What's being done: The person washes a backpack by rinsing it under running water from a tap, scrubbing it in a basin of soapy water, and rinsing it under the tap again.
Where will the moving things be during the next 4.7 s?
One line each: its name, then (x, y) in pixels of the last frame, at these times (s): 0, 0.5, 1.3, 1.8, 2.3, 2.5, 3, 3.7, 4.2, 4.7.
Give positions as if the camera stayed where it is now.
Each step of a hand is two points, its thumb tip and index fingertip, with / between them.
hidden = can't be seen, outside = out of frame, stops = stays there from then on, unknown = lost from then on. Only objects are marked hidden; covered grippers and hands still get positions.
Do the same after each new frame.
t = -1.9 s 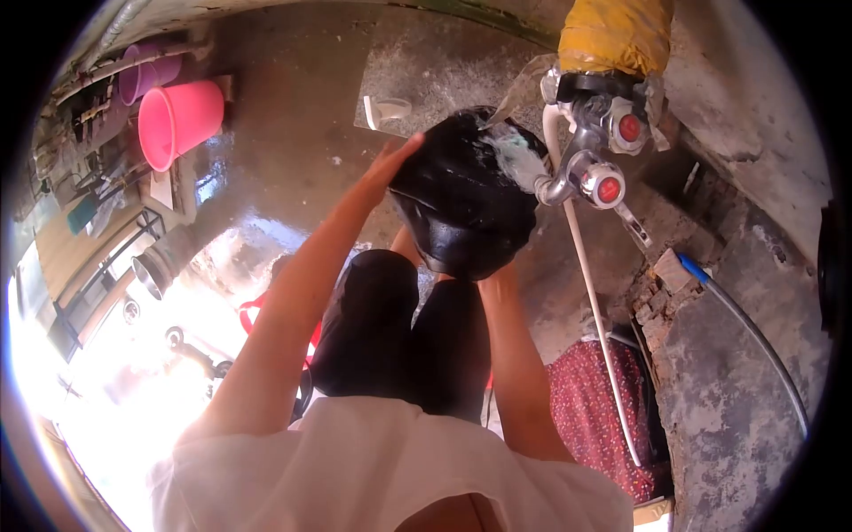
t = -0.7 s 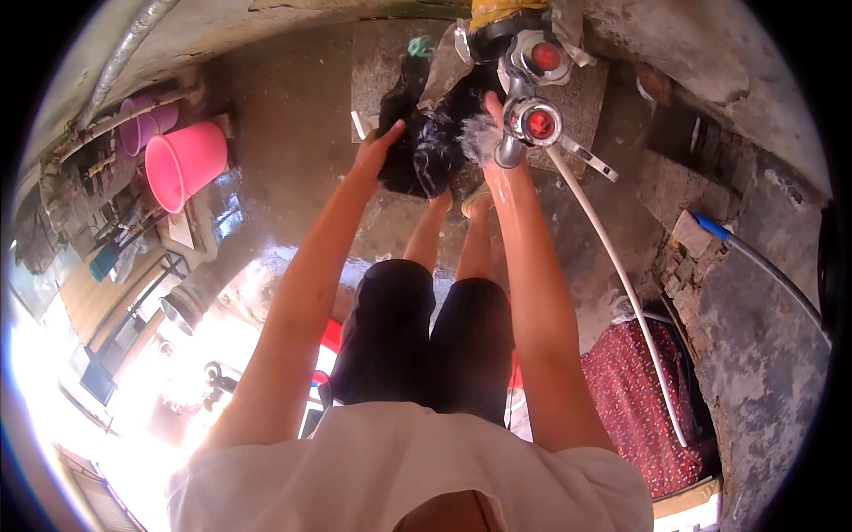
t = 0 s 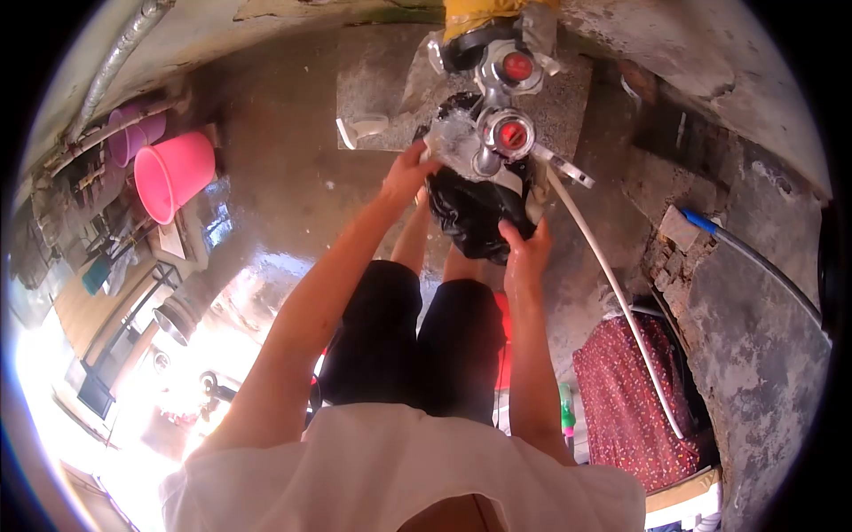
black backpack with beige trim: (477, 197) (485, 200) (425, 168) (451, 175) (434, 142) (422, 153) (492, 193) (460, 160) (453, 163) (459, 193)
left hand: (437, 167)/(438, 153) (442, 155)/(437, 160) (452, 242)/(464, 217) (416, 165)/(420, 160) (367, 147)/(389, 147) (358, 152)/(368, 147) (413, 103)/(421, 113) (345, 104)/(362, 106) (468, 214)/(465, 189) (416, 166)/(397, 147)
right hand: (504, 220)/(519, 199) (450, 237)/(452, 229) (488, 159)/(470, 160) (527, 197)/(507, 185) (524, 153)/(506, 138) (536, 188)/(519, 164) (582, 252)/(563, 221) (589, 233)/(585, 215) (546, 215)/(509, 190) (502, 211)/(478, 195)

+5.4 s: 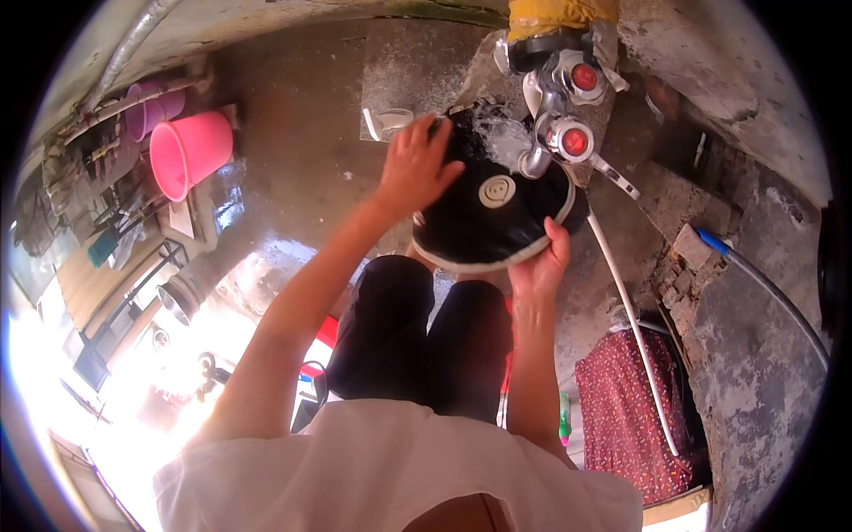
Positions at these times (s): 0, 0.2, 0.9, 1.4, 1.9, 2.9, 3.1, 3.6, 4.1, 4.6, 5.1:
black backpack with beige trim: (495, 193) (487, 169) (495, 177) (527, 196) (541, 217) (561, 260) (565, 257) (538, 239) (525, 258) (436, 226) (373, 240)
left hand: (457, 156)/(445, 122) (497, 221)/(492, 189) (395, 97)/(417, 97) (460, 128)/(434, 111) (434, 94)/(440, 88) (657, 208)/(688, 154) (593, 246)/(542, 207) (524, 186)/(480, 204) (416, 152)/(423, 154) (397, 285)/(373, 230) (301, 314)/(305, 275)
right hand: (550, 221)/(543, 194) (550, 189)/(540, 170) (602, 236)/(594, 212) (607, 245)/(586, 211) (623, 298)/(611, 263) (637, 293)/(618, 236) (639, 294)/(619, 240) (629, 321)/(610, 273) (617, 386)/(606, 350) (558, 235)/(549, 229) (458, 221)/(475, 203)

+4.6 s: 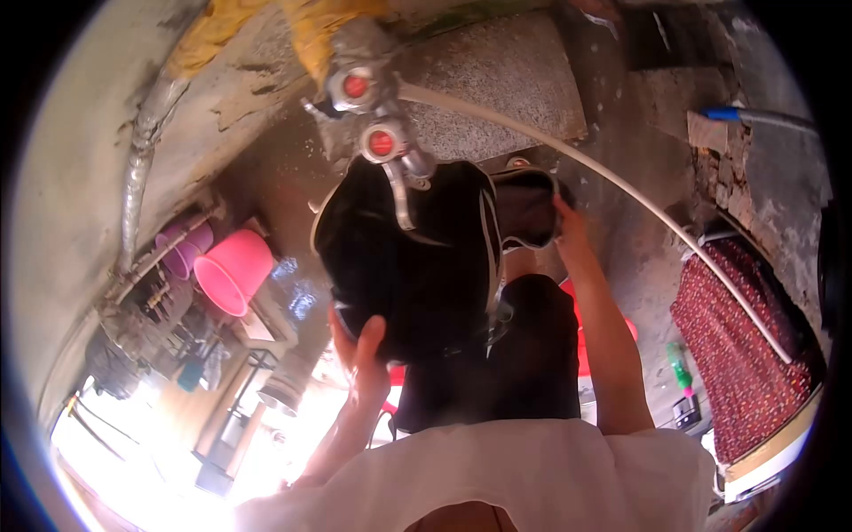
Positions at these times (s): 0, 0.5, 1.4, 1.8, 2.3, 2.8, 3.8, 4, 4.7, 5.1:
black backpack with beige trim: (419, 253) (375, 288) (422, 291) (423, 269) (435, 226) (405, 251) (421, 267) (407, 236) (515, 194) (437, 174)
left hand: (376, 321)/(350, 284) (299, 367)/(307, 338) (291, 355)/(315, 336) (355, 341)/(370, 326) (393, 297)/(386, 260) (368, 280)/(387, 244) (334, 286)/(370, 258) (299, 243)/(321, 236) (431, 144)/(422, 146) (328, 148)/(344, 140)
right hand: (557, 198)/(550, 196) (467, 232)/(475, 208) (513, 213)/(523, 201) (450, 203)/(451, 173) (390, 358)/(381, 352) (377, 223)/(380, 118) (463, 174)/(449, 186) (517, 197)/(497, 198) (587, 190)/(570, 180) (537, 154)/(535, 142)

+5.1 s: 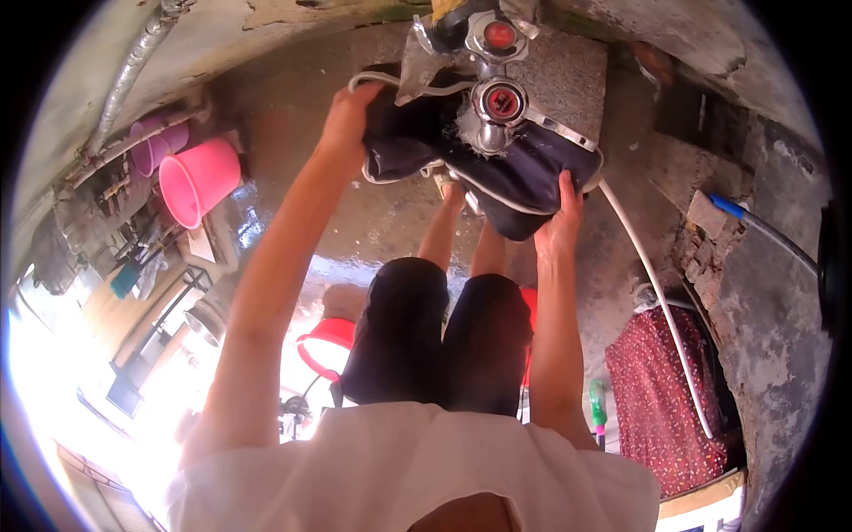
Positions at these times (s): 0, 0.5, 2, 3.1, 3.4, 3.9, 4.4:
black backpack with beige trim: (473, 153) (444, 131) (413, 151) (336, 232) (387, 166) (452, 155) (552, 188)
left hand: (376, 82)/(394, 81) (334, 68)/(365, 65) (299, 158)/(322, 147) (188, 320)/(223, 272) (245, 210)/(261, 186) (333, 136)/(339, 135) (438, 72)/(441, 70)
right hand: (571, 174)/(568, 161) (548, 155)/(545, 132) (542, 173)/(533, 164) (473, 157)/(467, 155) (562, 143)/(537, 130) (628, 187)/(614, 170) (669, 264)/(672, 245)

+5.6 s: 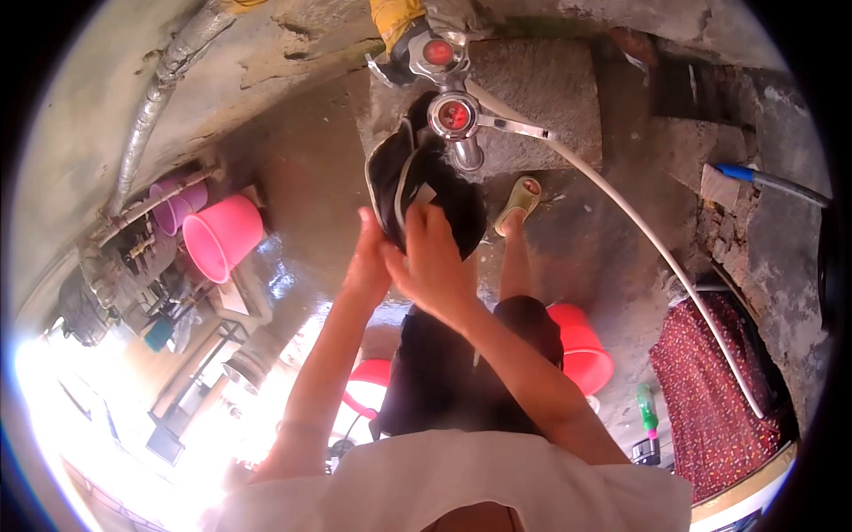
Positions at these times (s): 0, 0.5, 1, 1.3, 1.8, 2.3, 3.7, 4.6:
black backpack with beige trim: (426, 186) (430, 198) (491, 150) (451, 178) (383, 279) outside outside outside
chrome tap lever: (515, 128) (515, 128) (515, 128) (515, 128) (476, 89) (391, 222) hidden hidden
left hand: (384, 208)/(411, 206) (375, 187)/(413, 175) (450, 130)/(457, 130) (427, 180)/(421, 175) (368, 363)/(363, 340) outside outside outside
right hand: (393, 241)/(411, 210) (446, 215)/(463, 190) (536, 226)/(542, 191) (568, 150)/(543, 109) (477, 143)/(422, 142) (401, 362)/(399, 326) outside outside

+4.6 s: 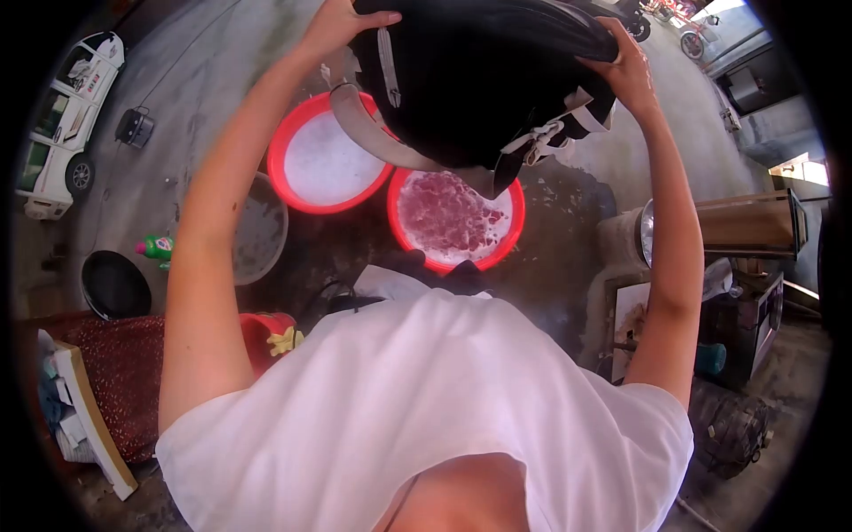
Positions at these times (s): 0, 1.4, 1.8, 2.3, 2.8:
black backpack with beige trim: (479, 80) (487, 75) (467, 95) (460, 93) (460, 90)
left hand: (396, 17)/(390, 2) outside (402, 3)/outside (393, 11)/outside (395, 12)/outside
right hand: (581, 53)/(593, 19) (605, 53)/(617, 22) (579, 64)/(594, 37) (570, 69)/(583, 44) (568, 68)/(582, 43)

